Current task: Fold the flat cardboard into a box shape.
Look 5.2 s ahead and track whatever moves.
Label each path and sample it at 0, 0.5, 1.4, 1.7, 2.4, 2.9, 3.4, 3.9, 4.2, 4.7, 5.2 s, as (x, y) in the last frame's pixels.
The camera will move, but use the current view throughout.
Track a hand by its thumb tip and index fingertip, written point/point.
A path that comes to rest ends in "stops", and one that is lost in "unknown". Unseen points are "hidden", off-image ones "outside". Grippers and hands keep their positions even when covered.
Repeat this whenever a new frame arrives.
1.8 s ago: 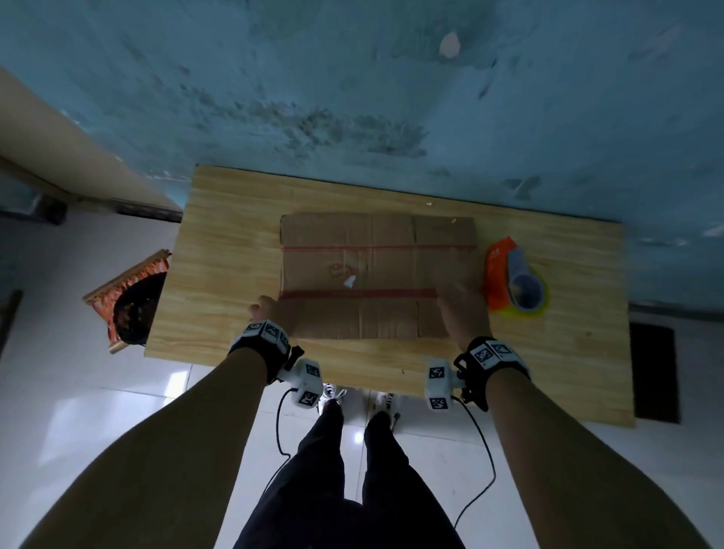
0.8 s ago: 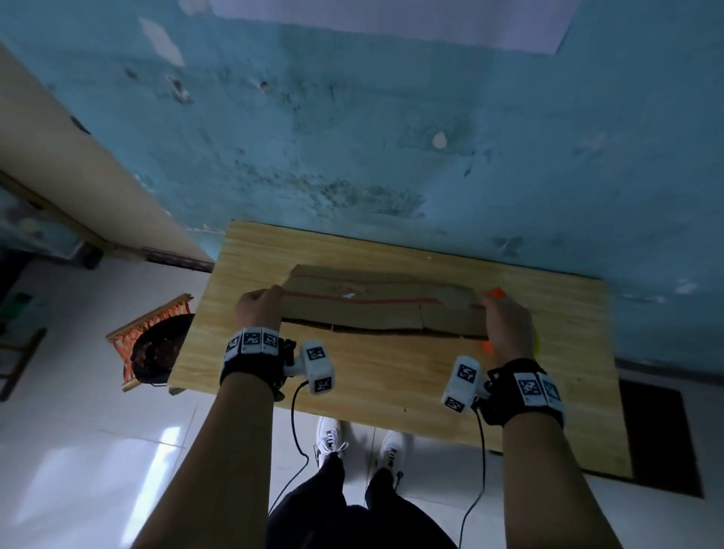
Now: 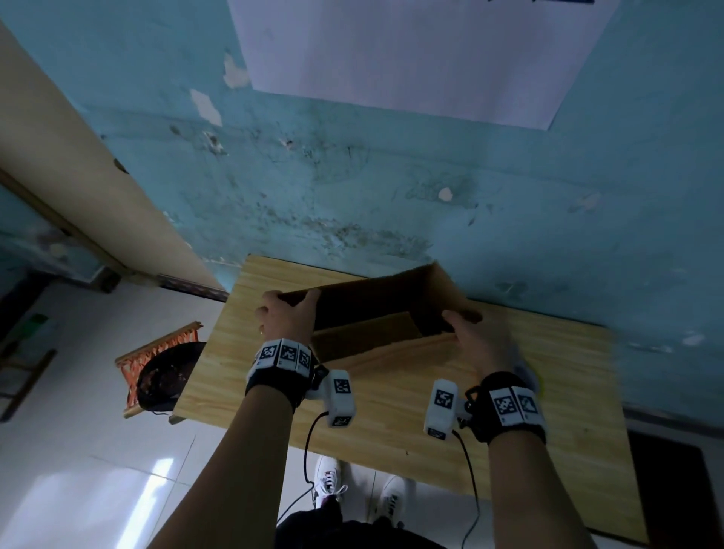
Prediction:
brown cardboard box: (379, 320) (385, 317) (391, 332) (390, 333) (384, 333) (386, 329) (387, 333) (388, 334) (389, 345) (381, 357) (380, 370)
left hand: (317, 293)/(282, 297) (323, 311)/(305, 304) (326, 310)/(323, 305) (339, 317)/(326, 308) (316, 337)/(328, 309) (320, 346)/(316, 288) (326, 340)/(317, 286) (321, 331)/(334, 318) (331, 339)/(336, 329) (310, 331)/(318, 335) (313, 342)/(320, 347)
right hand: (441, 304)/(452, 319) (451, 322)/(453, 333) (471, 343)/(467, 342) (471, 348)/(466, 322) (472, 320)/(465, 319) (464, 309)/(457, 320) (466, 352)/(456, 326) (454, 335)/(443, 332) (457, 356)/(442, 352) (448, 361)/(449, 378) (450, 377)/(451, 392)

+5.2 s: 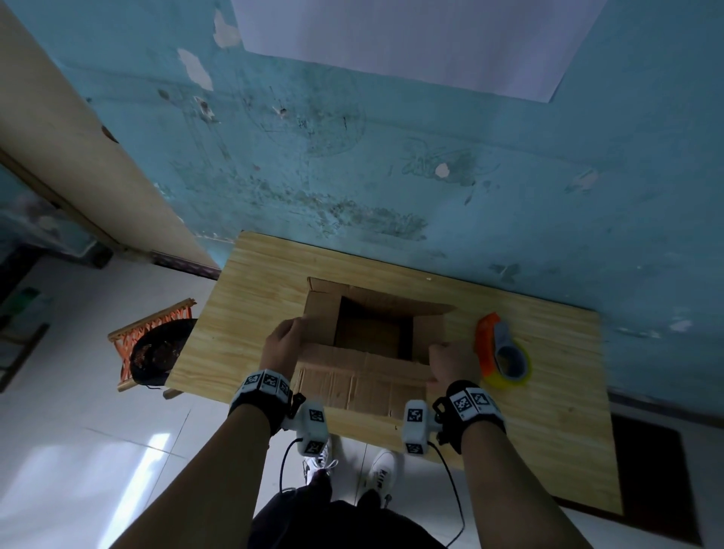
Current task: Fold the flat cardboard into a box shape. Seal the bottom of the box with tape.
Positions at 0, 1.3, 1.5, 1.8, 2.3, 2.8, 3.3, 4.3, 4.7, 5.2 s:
brown cardboard box: (371, 346) (372, 340) (372, 341) (374, 340) (373, 339) (373, 338) (360, 347) (344, 342) (340, 342) (336, 342)
orange tape dispenser: (500, 350) (500, 350) (500, 350) (500, 350) (495, 340) (503, 314) (348, 296) (298, 309) (290, 312) (293, 313)
left hand: (305, 317)/(312, 322) (317, 341)/(330, 311) (319, 358)/(332, 343) (349, 340)/(345, 324) (346, 343)/(346, 326) (346, 344)/(345, 329) (333, 343)/(340, 334) (286, 316)/(298, 314) (284, 314)/(292, 319) (285, 314)/(290, 319)
right hand: (440, 354)/(440, 368) (426, 344)/(436, 360) (424, 344)/(434, 363) (451, 346)/(447, 356) (481, 356)/(500, 363) (501, 326)/(502, 334) (363, 290)/(371, 305) (318, 306)/(338, 314) (310, 310)/(334, 318) (312, 311)/(336, 317)

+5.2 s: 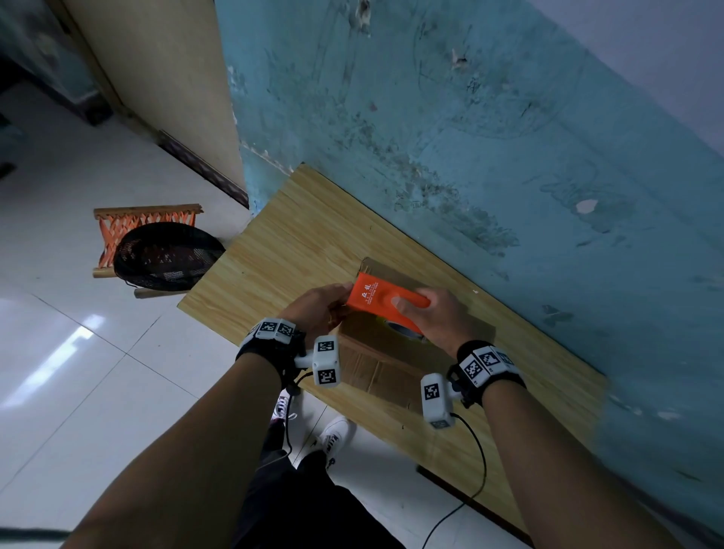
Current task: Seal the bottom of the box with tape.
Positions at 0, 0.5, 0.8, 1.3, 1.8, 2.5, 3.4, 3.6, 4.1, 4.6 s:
brown cardboard box: (397, 337) (398, 338) (397, 338) (399, 337) (400, 336) (404, 335) (417, 339) stops
orange tape dispenser: (388, 302) (388, 304) (389, 304) (388, 301) (389, 301) (394, 300) (410, 313) stops
left hand: (349, 286)/(356, 295) (349, 283)/(359, 297) (348, 284)/(354, 293) (344, 286)/(348, 291) (343, 284)/(346, 294) (348, 283)/(346, 289) (351, 304)/(349, 308) (361, 305)/(355, 309) (351, 323)/(347, 319) (392, 343)/(379, 278)
right hand: (391, 299)/(407, 312) (395, 301)/(404, 309) (393, 300)/(405, 309) (393, 299)/(405, 308) (391, 297)/(406, 310) (396, 292)/(416, 310) (415, 308)/(432, 325) stops

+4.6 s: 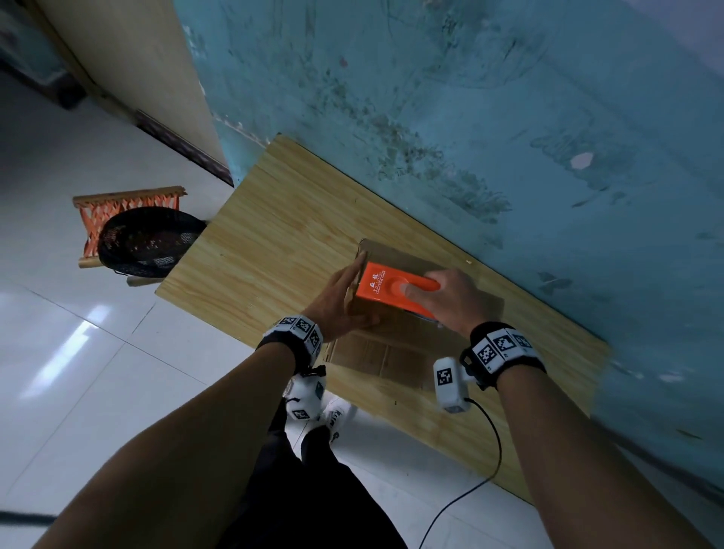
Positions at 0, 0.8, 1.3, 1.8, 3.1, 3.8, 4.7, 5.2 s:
brown cardboard box: (407, 316) (408, 322) (415, 321) (425, 320) (397, 297) (378, 278) (378, 281) (383, 281)
orange tape dispenser: (397, 291) (402, 292) (421, 296) (461, 310) (481, 324) (458, 311) (463, 306) (509, 350)
left hand: (377, 320)/(361, 252) (384, 327)/(377, 252) (384, 328)/(381, 253) (384, 328)/(384, 255) (357, 276)/(372, 226) (383, 277)/(411, 235) (403, 317)/(421, 252) (404, 315)/(422, 251)
right hand: (397, 286)/(418, 300) (399, 283)/(415, 294) (417, 288)/(430, 297) (458, 303)/(466, 309) (480, 313)/(487, 332) (457, 299)/(458, 317) (462, 297)/(462, 310) (509, 338)/(508, 357)

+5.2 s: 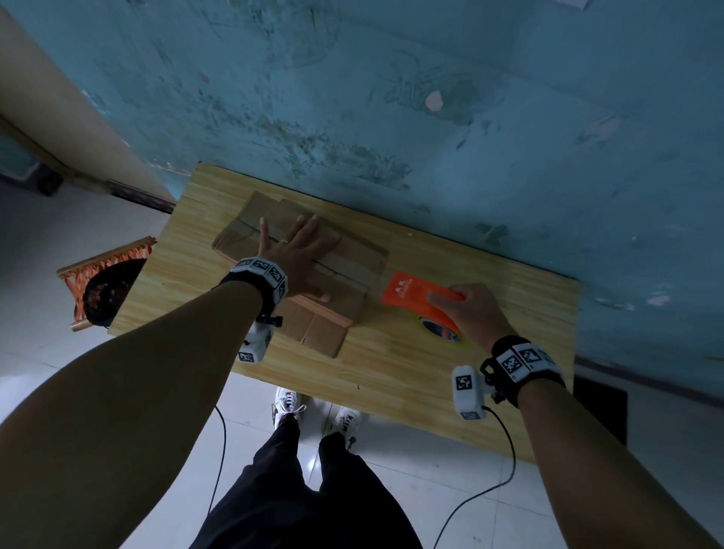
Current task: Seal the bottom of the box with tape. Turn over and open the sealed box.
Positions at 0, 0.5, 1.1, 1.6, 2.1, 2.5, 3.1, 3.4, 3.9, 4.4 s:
orange tape dispenser: (423, 303) (420, 314) (412, 314) (412, 311) (406, 309) (422, 307) (463, 303) (466, 316) stops
left hand: (332, 298)/(336, 232) (334, 297)/(337, 232) (354, 295)/(337, 235) (390, 285)/(338, 241) (387, 281)/(338, 242) (386, 282)/(336, 244) (320, 241)/(268, 212) (264, 224)/(209, 210) (215, 204)/(214, 239) (191, 236)/(203, 211)
right hand: (428, 293)/(435, 312) (423, 306)/(431, 323) (413, 306)/(422, 325) (406, 302)/(422, 324) (395, 297)/(416, 318) (423, 307)/(424, 313) (445, 320)/(482, 318) (386, 279)/(383, 305) (391, 238)/(392, 265) (368, 253)/(377, 273)

